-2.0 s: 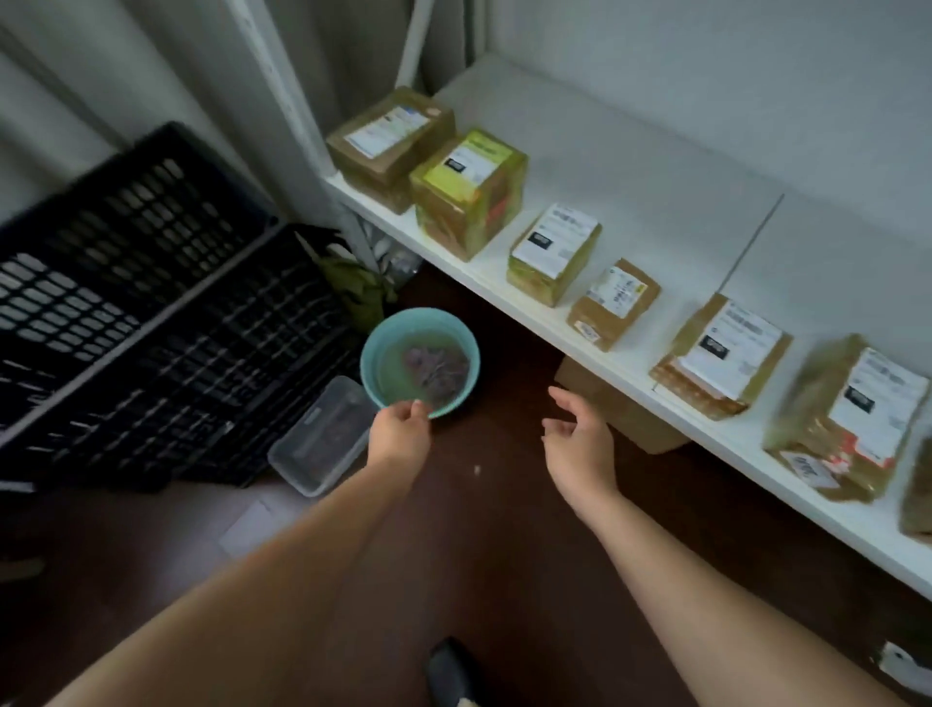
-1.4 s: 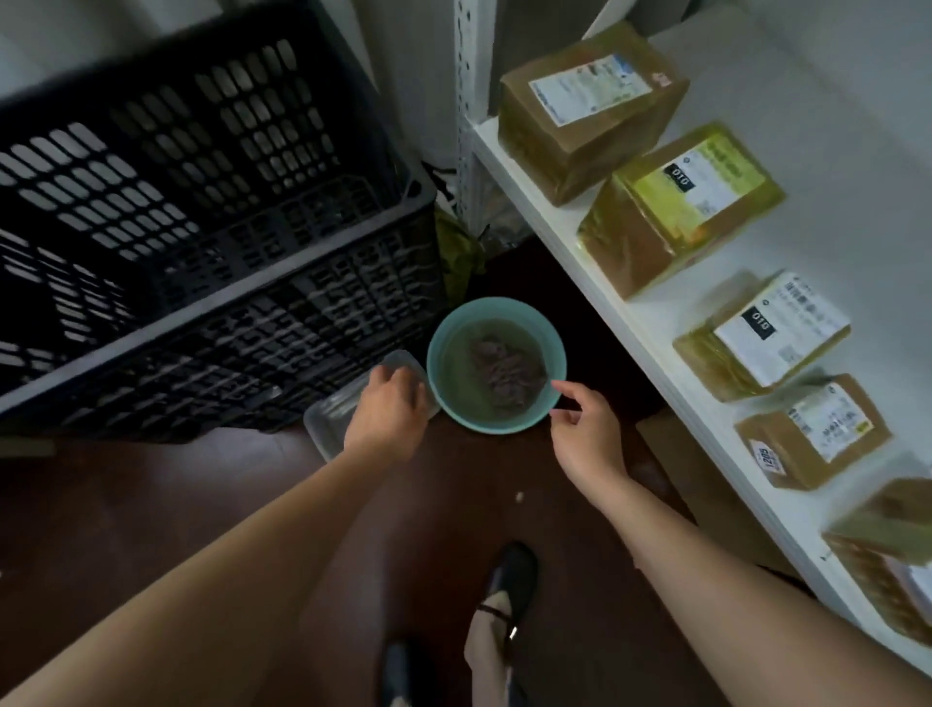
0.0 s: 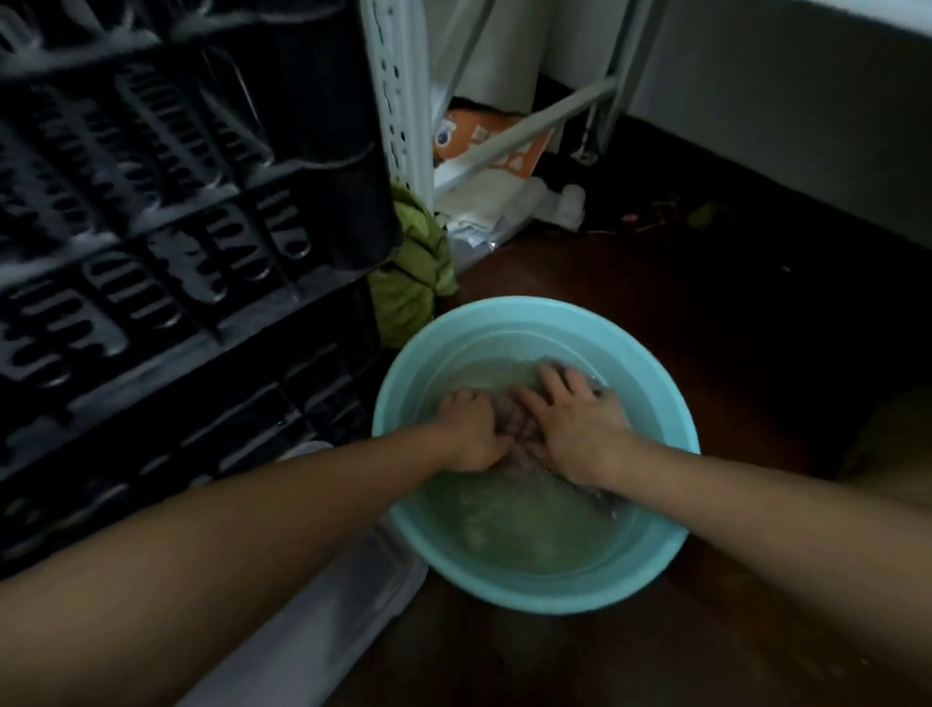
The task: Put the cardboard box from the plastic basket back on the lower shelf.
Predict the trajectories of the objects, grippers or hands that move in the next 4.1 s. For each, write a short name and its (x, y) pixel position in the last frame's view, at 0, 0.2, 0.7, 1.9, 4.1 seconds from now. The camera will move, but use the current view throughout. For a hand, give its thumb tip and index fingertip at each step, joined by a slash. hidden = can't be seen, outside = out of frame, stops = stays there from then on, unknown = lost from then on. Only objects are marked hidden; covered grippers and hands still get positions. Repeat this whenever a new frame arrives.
left hand: (516, 433)/(503, 397) (498, 407)/(496, 417) (515, 379)/(538, 411) (510, 383)/(529, 415) (530, 410)/(532, 432)
right hand: (517, 431)/(508, 375) (506, 440)/(526, 428) (524, 360)/(536, 387) (501, 367)/(528, 389) (480, 370)/(485, 389)

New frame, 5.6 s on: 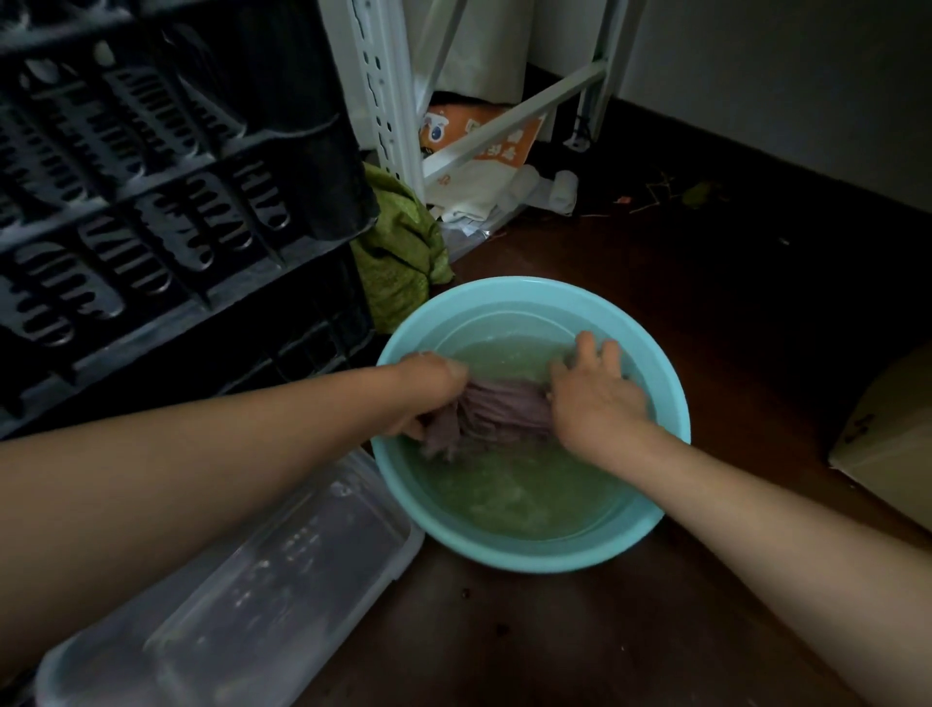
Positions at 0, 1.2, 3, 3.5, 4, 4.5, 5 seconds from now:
purple cloth: (498, 410) (559, 299) hidden hidden (523, 342) (546, 321) (541, 329)
left hand: (462, 371)/(451, 386) (540, 330)/(546, 299) (591, 384)/(567, 393) (587, 407)/(573, 408) (495, 284)/(511, 337) (509, 256)/(498, 300) (586, 347)/(567, 363)
right hand: (552, 398)/(555, 365) (604, 250)/(599, 274) (523, 377)/(515, 383) unknown

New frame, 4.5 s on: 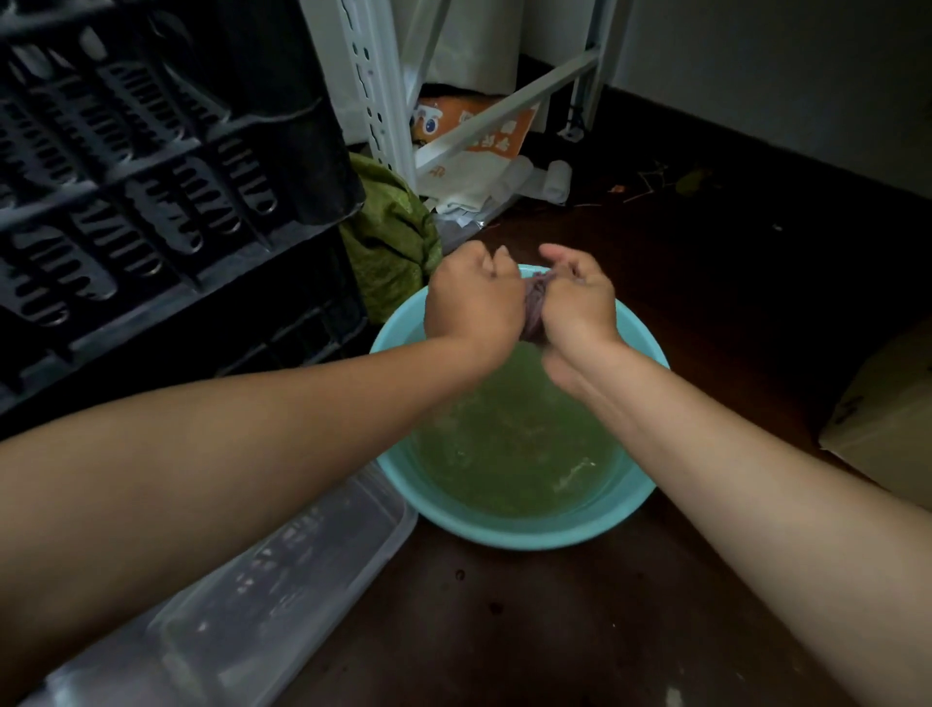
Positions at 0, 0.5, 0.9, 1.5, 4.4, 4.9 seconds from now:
purple cloth: (534, 306) (529, 314) (526, 319) (520, 328) hidden hidden
left hand: (497, 242)/(486, 285) (570, 328)/(552, 345) (579, 363)/(576, 383) (503, 251)/(500, 299) (582, 437)/(572, 455) unknown
right hand: (555, 269)/(536, 250) (516, 339)/(520, 346) unknown

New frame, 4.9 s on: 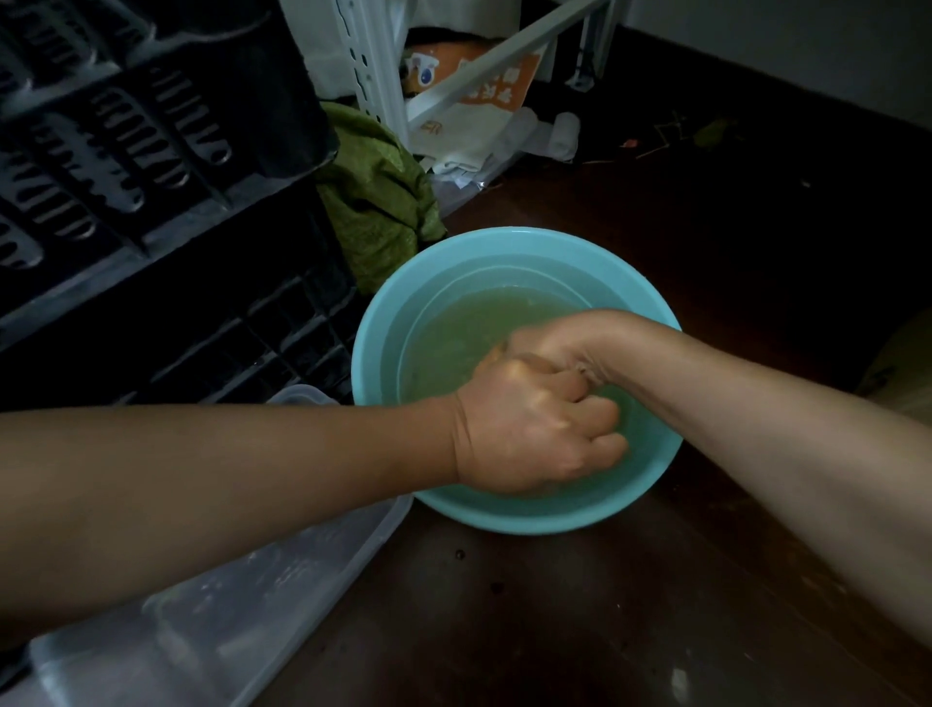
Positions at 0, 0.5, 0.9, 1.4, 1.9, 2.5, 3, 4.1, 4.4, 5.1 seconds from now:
purple cloth: hidden (535, 318) (546, 365) hidden hidden hidden hidden hidden hidden hidden

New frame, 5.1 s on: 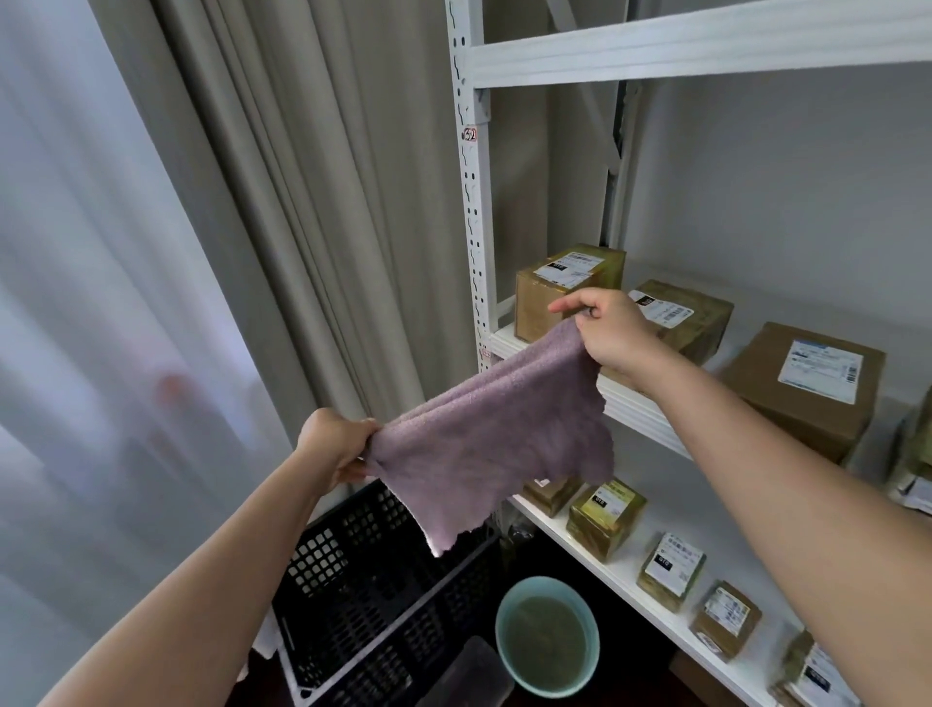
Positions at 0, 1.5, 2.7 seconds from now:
purple cloth: (498, 433) (497, 433) (459, 549)
left hand: (372, 428)/(364, 441) (441, 421)/(465, 402) (429, 568)/(434, 544)
right hand: (587, 312)/(548, 310) (490, 397)/(492, 376) (506, 530)/(491, 526)

